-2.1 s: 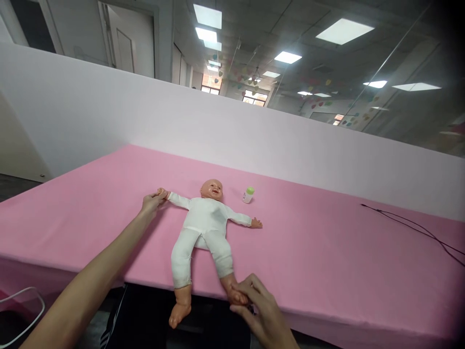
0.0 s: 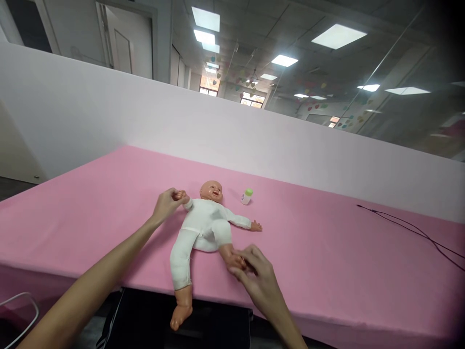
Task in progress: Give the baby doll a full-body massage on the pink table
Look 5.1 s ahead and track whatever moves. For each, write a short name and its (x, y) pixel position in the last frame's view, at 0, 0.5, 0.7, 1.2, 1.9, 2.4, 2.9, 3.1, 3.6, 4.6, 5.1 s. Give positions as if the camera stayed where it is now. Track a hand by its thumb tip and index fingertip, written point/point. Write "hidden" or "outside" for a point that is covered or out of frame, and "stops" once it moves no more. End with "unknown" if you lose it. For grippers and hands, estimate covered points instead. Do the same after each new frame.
left hand: (187, 199)/(178, 200) (171, 196)/(162, 200) (191, 199)/(182, 201) (179, 203)/(168, 205) (198, 193)/(190, 194) (181, 198)/(169, 201) (185, 191)/(177, 194) (204, 201)/(199, 200) (180, 195)/(168, 198) (203, 202)/(194, 203) (165, 195)/(157, 201)
right hand: (231, 264)/(228, 255) (230, 297)/(227, 284) (223, 255)/(221, 246) (231, 274)/(227, 264) (219, 247)/(218, 242) (233, 290)/(229, 286) (229, 270)/(225, 261) (218, 240)/(220, 242) (230, 293)/(228, 291) (223, 252)/(223, 251) (231, 321)/(231, 305)

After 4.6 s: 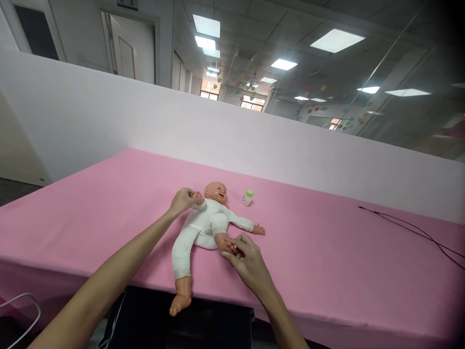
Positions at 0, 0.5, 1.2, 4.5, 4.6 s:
baby doll with white cloth body: (208, 221) (207, 223) (207, 223) (209, 234) (209, 233)
left hand: (205, 204)/(195, 205) (168, 197)/(160, 203) (204, 186)/(198, 181) (186, 203)/(190, 198) unknown
right hand: (225, 252)/(224, 251) (232, 321)/(232, 306) (258, 241)/(240, 243) unknown

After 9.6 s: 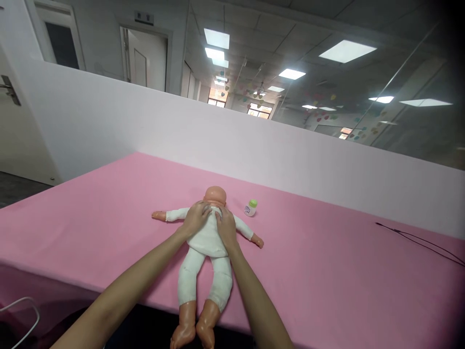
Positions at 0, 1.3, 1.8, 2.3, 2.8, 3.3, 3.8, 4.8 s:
left hand: (211, 208)/(214, 206) (208, 220)/(208, 226) (207, 226)/(205, 233) (216, 230)/(207, 239) (204, 235)/(203, 243) (202, 248)/(203, 255) (204, 214)/(206, 217) (206, 221)/(208, 227)
right hand: (218, 210)/(213, 205) (216, 220)/(212, 225) (214, 227)/(210, 234) (215, 236)/(209, 236) (215, 237)/(211, 241) (215, 250)/(209, 254) (217, 216)/(214, 216) (218, 224)/(213, 229)

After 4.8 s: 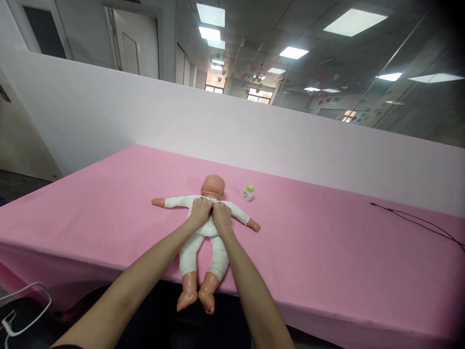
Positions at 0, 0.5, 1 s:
left hand: (207, 206)/(208, 211) (205, 210)/(206, 216) (209, 218)/(205, 223)
right hand: (217, 209)/(214, 213) (216, 214)/(212, 218) (214, 220)/(212, 226)

